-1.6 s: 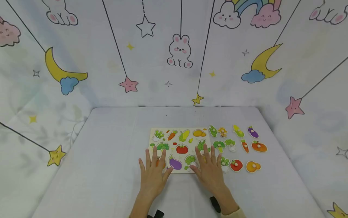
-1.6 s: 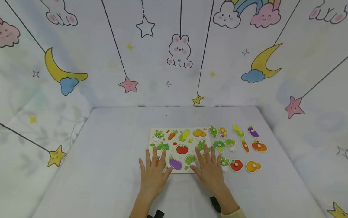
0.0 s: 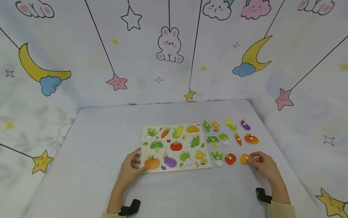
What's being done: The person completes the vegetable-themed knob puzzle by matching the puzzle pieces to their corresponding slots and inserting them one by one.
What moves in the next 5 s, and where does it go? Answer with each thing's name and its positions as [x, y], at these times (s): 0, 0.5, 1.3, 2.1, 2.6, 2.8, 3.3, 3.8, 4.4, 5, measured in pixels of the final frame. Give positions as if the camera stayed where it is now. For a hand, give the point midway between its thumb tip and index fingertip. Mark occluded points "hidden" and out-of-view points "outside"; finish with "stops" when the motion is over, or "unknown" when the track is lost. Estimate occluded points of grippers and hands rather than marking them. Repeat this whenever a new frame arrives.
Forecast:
yellow-orange potato puzzle piece: [246, 159] [246, 159] [247, 155] [208, 125] [192, 127] stops
right hand: [251, 158] [248, 158] [251, 154] [211, 124] [194, 125] [193, 127] [194, 129] [195, 130] [197, 127] [230, 153]

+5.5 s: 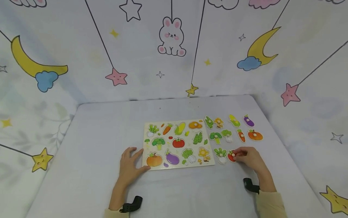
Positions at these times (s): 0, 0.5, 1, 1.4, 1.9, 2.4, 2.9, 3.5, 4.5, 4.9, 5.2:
red tomato puzzle piece: [233, 156] [233, 156] [228, 144] [199, 138] [179, 141] stops
right hand: [235, 157] [235, 156] [230, 144] [201, 137] [181, 140] [179, 143] [179, 144] [179, 144] [219, 148] [222, 156] [223, 157]

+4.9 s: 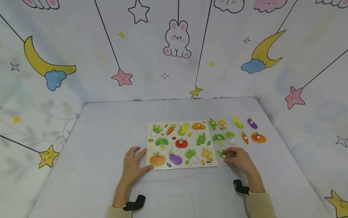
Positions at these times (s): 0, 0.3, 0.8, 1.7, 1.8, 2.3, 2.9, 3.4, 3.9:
white radish puzzle piece: [223, 156] [223, 157] [223, 157] [183, 130] [176, 128] [157, 126] [154, 132] stops
right hand: [225, 158] [225, 159] [225, 159] [185, 130] [177, 129] [158, 127] [156, 132] stops

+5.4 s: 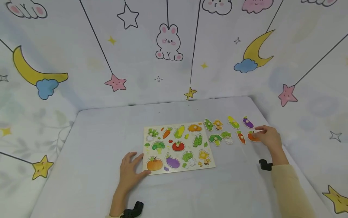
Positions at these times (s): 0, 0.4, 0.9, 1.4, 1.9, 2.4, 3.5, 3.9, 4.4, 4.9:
orange pumpkin puzzle piece: [254, 136] [254, 136] [254, 136] [254, 136] [255, 136] [250, 134] [167, 154] [155, 161] [152, 163] [153, 164]
right hand: [256, 132] [258, 136] [257, 137] [256, 137] [258, 137] [252, 134] [168, 156] [156, 162] [153, 164] [153, 165]

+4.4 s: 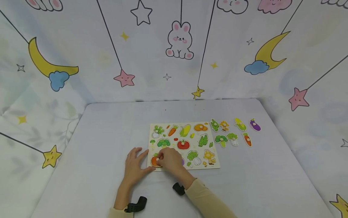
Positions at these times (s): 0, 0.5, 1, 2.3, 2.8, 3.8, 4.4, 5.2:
orange carrot puzzle piece: [247, 139] [247, 139] [247, 139] [247, 139] [248, 139] [248, 139] [240, 134] [189, 124]
right hand: [158, 161] [158, 162] [158, 162] [250, 140] [250, 141] [251, 141] [242, 135] [191, 124]

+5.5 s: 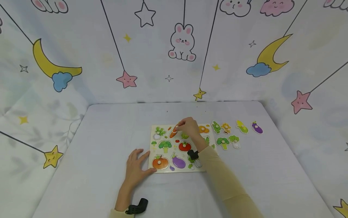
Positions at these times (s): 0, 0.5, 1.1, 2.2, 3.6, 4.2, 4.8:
green and white cabbage puzzle piece: [235, 141] [235, 141] [235, 141] [235, 141] [235, 141] [235, 140] [221, 141]
right hand: [178, 128] [175, 133] [174, 134] [200, 136] [236, 142] [238, 141] [224, 142]

